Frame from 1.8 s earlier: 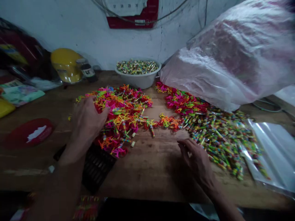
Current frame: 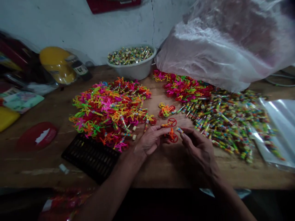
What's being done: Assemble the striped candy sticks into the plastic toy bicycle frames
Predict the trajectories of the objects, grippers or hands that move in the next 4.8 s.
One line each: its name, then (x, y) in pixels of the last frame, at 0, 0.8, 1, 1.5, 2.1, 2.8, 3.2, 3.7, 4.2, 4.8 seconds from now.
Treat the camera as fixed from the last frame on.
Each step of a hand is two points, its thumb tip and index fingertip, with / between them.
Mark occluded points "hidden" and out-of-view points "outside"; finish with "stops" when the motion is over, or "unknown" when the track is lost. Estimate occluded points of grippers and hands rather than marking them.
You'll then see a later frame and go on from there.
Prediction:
orange toy bicycle with red wheels: (171, 131) (176, 144) (175, 145) (157, 132) hidden hidden hidden hidden hidden hidden
yellow-green toy bicycle with candy stick: (149, 120) (149, 120) (149, 120) (149, 120) (150, 119) (160, 125) (163, 128) (152, 122) (152, 120) (160, 124)
striped candy stick: (180, 131) (180, 142) (179, 143) (171, 132) hidden hidden hidden hidden hidden hidden
striped candy stick: hidden hidden hidden hidden hidden hidden hidden hidden (169, 118) (176, 134)
striped candy stick: hidden hidden hidden hidden hidden hidden hidden (182, 123) (182, 130) (183, 139)
left hand: (172, 129)/(174, 129) (177, 141)/(179, 142) (176, 142)/(178, 144) (157, 125)/(157, 127) (150, 123)/(147, 121) (163, 130)/(163, 135) (166, 133)/(166, 135) (156, 127)/(155, 131) (153, 126)/(153, 126) (163, 129)/(163, 130)
right hand: (182, 136)/(178, 130) (184, 144)/(181, 146) (184, 147)/(182, 149) (183, 141)/(178, 134) (181, 143)/(174, 140) (181, 109)/(180, 108) (173, 142)/(168, 135) (182, 126)/(180, 123) (174, 119)/(175, 120) (178, 140)/(174, 135)

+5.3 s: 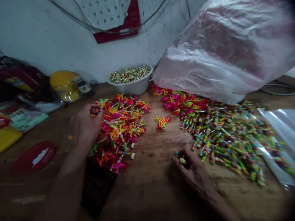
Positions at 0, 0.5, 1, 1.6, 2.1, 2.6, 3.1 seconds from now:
yellow toy bicycle with red wheels: hidden hidden hidden (169, 147) (175, 152) (172, 154) (170, 152)
striped candy stick: (177, 154) (168, 158) (171, 155) (183, 150) (187, 149) (186, 151) (185, 152)
striped candy stick: (183, 161) (174, 171) (178, 169) (193, 156) (198, 155) (199, 162) (204, 160)
right hand: (175, 159)/(177, 159) (176, 163)/(168, 154) (176, 160)/(171, 153) (184, 152)/(182, 149) (187, 155)/(183, 152) (186, 158)/(181, 154) (190, 156)/(186, 152)

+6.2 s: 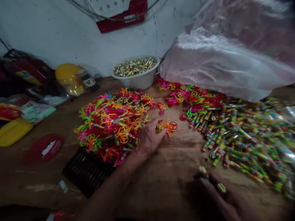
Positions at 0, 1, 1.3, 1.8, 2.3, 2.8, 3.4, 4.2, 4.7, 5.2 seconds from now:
orange toy bicycle with yellow and red wheels: (161, 126) (168, 132) (168, 132) (168, 132) (168, 132) (168, 132) (171, 130) (185, 162) (192, 170) (197, 181)
orange toy bicycle with lime and red wheels: (169, 128) (184, 160) (184, 168) (185, 170) (191, 179) (152, 145) hidden hidden hidden hidden
striped candy stick: (204, 171) (192, 162) (191, 167) (193, 174) (199, 179) (161, 147) hidden hidden hidden hidden
striped candy stick: (221, 188) (218, 175) (216, 178) (219, 179) (226, 185) (218, 180) (201, 171) (194, 164) (203, 172) (203, 180)
left hand: (165, 130)/(163, 121) (185, 163)/(186, 164) (185, 171)/(188, 170) (187, 174)/(188, 173) (196, 182)/(197, 182) (151, 144)/(149, 146) (176, 138)/(169, 131) (185, 162)/(187, 161) (191, 167)/(194, 169) (195, 176)/(199, 175)
right hand: (200, 181)/(197, 175) (199, 169)/(191, 161) (197, 172)/(190, 166) (200, 174)/(192, 174) (205, 179)/(200, 181) (200, 172)/(194, 157) (202, 179)/(194, 166) (200, 166)/(193, 161) (203, 176)/(199, 167) (209, 191)/(207, 181)

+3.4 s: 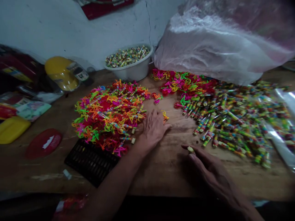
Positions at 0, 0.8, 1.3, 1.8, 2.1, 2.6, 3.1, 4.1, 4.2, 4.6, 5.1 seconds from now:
orange toy bicycle with yellow and red wheels: (165, 117) (175, 142) (182, 149) (185, 157) (186, 159) (180, 156) hidden hidden hidden hidden hidden
orange and green toy bicycle with pink wheel: (157, 98) (157, 98) (157, 98) (157, 98) (157, 98) (157, 98) (157, 98) (160, 104) (164, 114) (176, 137) (180, 147)
striped candy stick: (191, 150) (184, 143) (191, 150) (191, 156) (190, 156) (183, 153) hidden hidden hidden hidden hidden
striped candy stick: hidden hidden hidden hidden hidden hidden hidden hidden (181, 125) (183, 137) (185, 145)
left hand: (170, 124)/(163, 118) (175, 142)/(178, 142) (181, 146)/(184, 148) (184, 153)/(188, 153) (186, 157)/(188, 156) (183, 153)/(182, 153) (120, 95)/(118, 85) (166, 106)/(161, 106) (170, 115)/(167, 114) (178, 137)/(180, 137) (182, 146)/(186, 153)
right hand: (191, 156)/(185, 147) (189, 145)/(183, 142) (191, 153)/(188, 146) (196, 165)/(194, 156) (197, 168)/(190, 159) (190, 162)/(181, 153) (182, 159)/(177, 153) (179, 118)/(175, 115) (182, 130)/(178, 123) (188, 138)/(184, 135) (189, 148)/(185, 145)

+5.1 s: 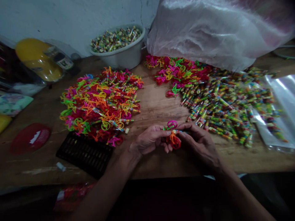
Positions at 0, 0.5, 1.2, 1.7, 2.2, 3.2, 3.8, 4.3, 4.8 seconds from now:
green toy bicycle with pink and red wheels: (174, 91) (174, 91) (174, 91) (171, 90) (161, 107) (179, 130) (172, 125) (169, 121) (172, 130)
striped candy stick: (177, 132) (192, 142) hidden hidden hidden hidden hidden hidden hidden
striped candy stick: hidden hidden hidden hidden hidden hidden hidden (188, 124) (183, 131)
left hand: (175, 133)/(178, 139) (180, 135)/(176, 137) (114, 72)/(113, 70) (136, 79)/(134, 76) (130, 72)/(130, 71) (141, 93)/(142, 91) (178, 129)/(175, 130) (175, 123)/(171, 122) (172, 133)/(174, 135)
right hand: (181, 134)/(177, 132) (183, 138)/(177, 134) (178, 136)/(173, 132) (175, 97)/(169, 96) (164, 107)/(161, 109) (187, 121)/(180, 119) (180, 132)/(181, 125) (198, 122)/(195, 122) (182, 132)/(178, 129)

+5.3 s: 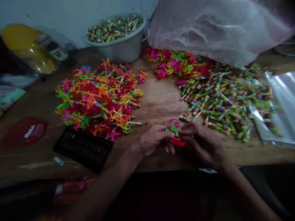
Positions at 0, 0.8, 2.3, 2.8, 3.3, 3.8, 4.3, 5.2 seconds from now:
green toy bicycle with pink and red wheels: (175, 132) (169, 131) (89, 80) hidden hidden hidden hidden hidden
pink and green toy bicycle with red wheels: hidden hidden hidden hidden (158, 73) (164, 104) (178, 117) (174, 124)
striped candy stick: (183, 132) (182, 133) (107, 78) hidden hidden hidden hidden hidden
striped candy stick: hidden hidden (182, 120) (179, 117) (184, 117) (191, 112) (191, 114) (180, 124)
left hand: (179, 136)/(180, 140) (174, 137)/(175, 138) (102, 79)/(100, 87) (136, 60)/(138, 61) (158, 76)/(157, 75) (162, 102)/(164, 98) (182, 116)/(179, 118) (175, 123)/(178, 123)
right hand: (187, 138)/(182, 137) (182, 140)/(176, 131) (186, 121)/(184, 119) (182, 123)/(180, 117) (183, 123)/(182, 117) (193, 113)/(190, 111) (186, 118)/(186, 124) (182, 125)/(178, 122)

